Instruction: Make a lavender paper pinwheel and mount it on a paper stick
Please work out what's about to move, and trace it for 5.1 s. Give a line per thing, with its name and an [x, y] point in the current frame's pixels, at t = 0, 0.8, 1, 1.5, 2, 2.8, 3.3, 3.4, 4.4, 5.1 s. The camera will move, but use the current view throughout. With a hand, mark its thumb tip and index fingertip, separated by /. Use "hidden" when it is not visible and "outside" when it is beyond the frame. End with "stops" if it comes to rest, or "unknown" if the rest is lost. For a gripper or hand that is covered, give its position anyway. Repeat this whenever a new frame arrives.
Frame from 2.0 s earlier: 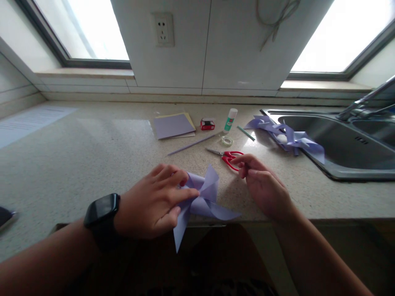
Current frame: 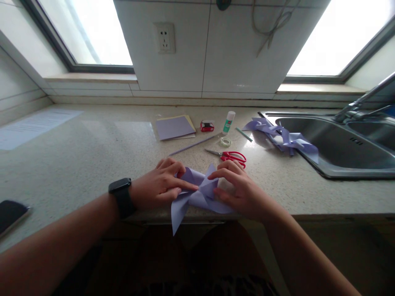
lavender pinwheel paper: [199, 192] [198, 193] [198, 194] [197, 196] [197, 196] [188, 182] [187, 183] [189, 182] [186, 165] [176, 152]
left hand: [181, 191]/[199, 190] [183, 192]/[198, 190] [182, 193]/[199, 190] [184, 191]/[198, 190] [184, 199]/[199, 186] [175, 166]/[174, 145] [172, 164]/[171, 185] [186, 194]/[181, 217] [194, 182]/[191, 177] [181, 164]/[174, 162]
right hand: [215, 190]/[209, 181] [211, 231]/[194, 208] [210, 232]/[193, 209] [203, 178]/[193, 170] [202, 185]/[195, 167] [214, 205]/[209, 202] [211, 200]/[205, 200] [213, 195]/[208, 195] [200, 197]/[197, 193] [191, 173]/[190, 171]

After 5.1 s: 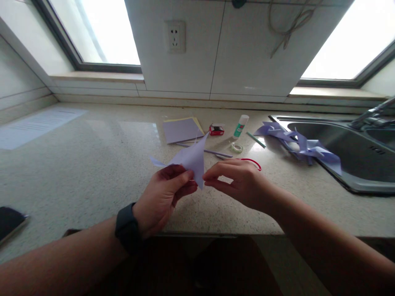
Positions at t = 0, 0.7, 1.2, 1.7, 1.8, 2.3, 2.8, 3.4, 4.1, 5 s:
lavender pinwheel paper: [188, 160] [189, 152] [188, 152] [188, 153] [187, 154] [187, 153] [187, 154] [187, 154] [187, 157] [186, 157]
left hand: [194, 174]/[186, 171] [197, 165]/[189, 165] [198, 166]/[193, 166] [197, 165]/[192, 167] [196, 165]/[192, 167] [198, 168]/[191, 169] [199, 169]/[193, 169] [200, 169]/[194, 170] [200, 166]/[196, 175] [200, 167]/[195, 175]
right hand: [206, 184]/[204, 182] [205, 178]/[205, 179] [203, 176]/[204, 176] [203, 175]/[203, 173] [203, 174]/[203, 172] [201, 172]/[202, 171] [202, 174]/[200, 175] [201, 173]/[202, 173] [201, 173]/[203, 162] [202, 172]/[202, 162]

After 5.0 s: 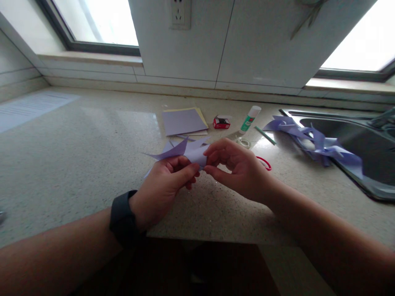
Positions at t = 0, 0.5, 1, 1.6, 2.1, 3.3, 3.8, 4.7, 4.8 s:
lavender pinwheel paper: [187, 152] [184, 150] [185, 151] [185, 153] [185, 153] [187, 156] [187, 156] [179, 152] [179, 153]
red-handled scissors: [262, 162] [246, 163] [252, 168] [250, 207] [241, 209] [238, 208] [238, 208] [219, 212] [219, 212]
left hand: [203, 165]/[196, 173] [198, 164]/[193, 170] [201, 165]/[195, 174] [202, 167]/[195, 177] [203, 169]/[194, 177] [203, 170]/[197, 179] [203, 171]/[196, 181] [196, 163]/[195, 173] [196, 163]/[195, 172]
right hand: [204, 171]/[205, 158] [247, 161]/[253, 164] [255, 177]/[263, 178] [243, 225]/[255, 222] [232, 232]/[247, 228] [228, 225]/[246, 226] [228, 223]/[244, 225] [208, 222]/[223, 233] [207, 221]/[222, 233]

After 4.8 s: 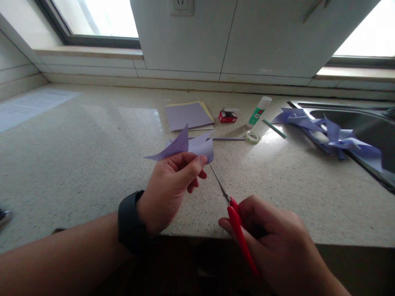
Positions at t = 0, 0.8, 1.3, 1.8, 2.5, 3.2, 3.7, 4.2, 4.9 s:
lavender pinwheel paper: [188, 147] [188, 147] [187, 146] [187, 148] [189, 146] [197, 151] [208, 151] [213, 148] [202, 149]
red-handled scissors: [232, 210] [233, 207] [233, 207] [233, 206] [264, 189] [266, 150] [249, 140] [262, 139] [299, 133]
left hand: [207, 158]/[205, 168] [208, 159]/[206, 170] [209, 158]/[206, 171] [208, 157]/[205, 171] [209, 160]/[204, 171] [219, 175]/[210, 175] [228, 189]/[220, 179] [213, 158]/[220, 169] [196, 160]/[198, 153]
right hand: [221, 218]/[236, 231] [221, 219]/[236, 228] [220, 218]/[236, 228] [221, 218]/[236, 227] [256, 204]/[273, 206] [243, 157]/[245, 163] [227, 145]/[236, 147] [234, 148]/[244, 147] [271, 137]/[269, 140]

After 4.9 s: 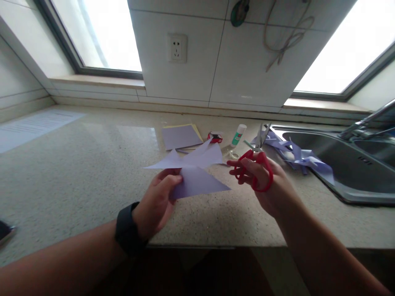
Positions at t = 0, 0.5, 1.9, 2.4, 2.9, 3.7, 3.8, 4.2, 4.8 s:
lavender pinwheel paper: [189, 169] [198, 173] [180, 159] stops
red-handled scissors: [257, 158] [246, 162] [209, 173] [211, 176] [214, 172] [210, 169] stops
left hand: [185, 178]/[187, 171] [181, 168]/[187, 172] [192, 169]/[193, 169] [194, 170]/[196, 170] [195, 174]/[196, 173] [196, 174]/[196, 172] [197, 175]/[197, 172] [198, 177]/[196, 173] [197, 176]/[193, 174]
right hand: [239, 160]/[240, 162] [227, 168]/[232, 168] [194, 187]/[199, 176] [196, 187]/[203, 176] [199, 183]/[206, 174] [194, 183]/[206, 171] [194, 182]/[207, 171] [193, 183]/[205, 171] [191, 185]/[204, 171]

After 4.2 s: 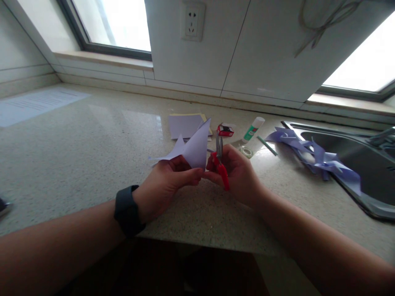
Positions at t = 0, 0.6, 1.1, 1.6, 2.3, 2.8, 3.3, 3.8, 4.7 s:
lavender pinwheel paper: [189, 150] [189, 150] [190, 151] [185, 149] [188, 149] [187, 150] [177, 145] stops
red-handled scissors: [219, 162] [219, 162] [221, 162] [218, 163] [221, 159] [220, 159] [232, 176] [230, 187] [228, 187]
left hand: [208, 171]/[205, 166] [206, 169]/[201, 168] [206, 171]/[198, 176] [201, 165]/[194, 173] [203, 167]/[197, 174] [203, 167]/[198, 176] [195, 161]/[192, 168] stops
right hand: [200, 177]/[215, 165] [198, 180]/[214, 165] [200, 182]/[216, 164] [203, 179]/[213, 173] [199, 173]/[214, 165] [199, 173]/[214, 166] [224, 196]/[236, 192] [222, 205]/[237, 198] [218, 206]/[234, 197]

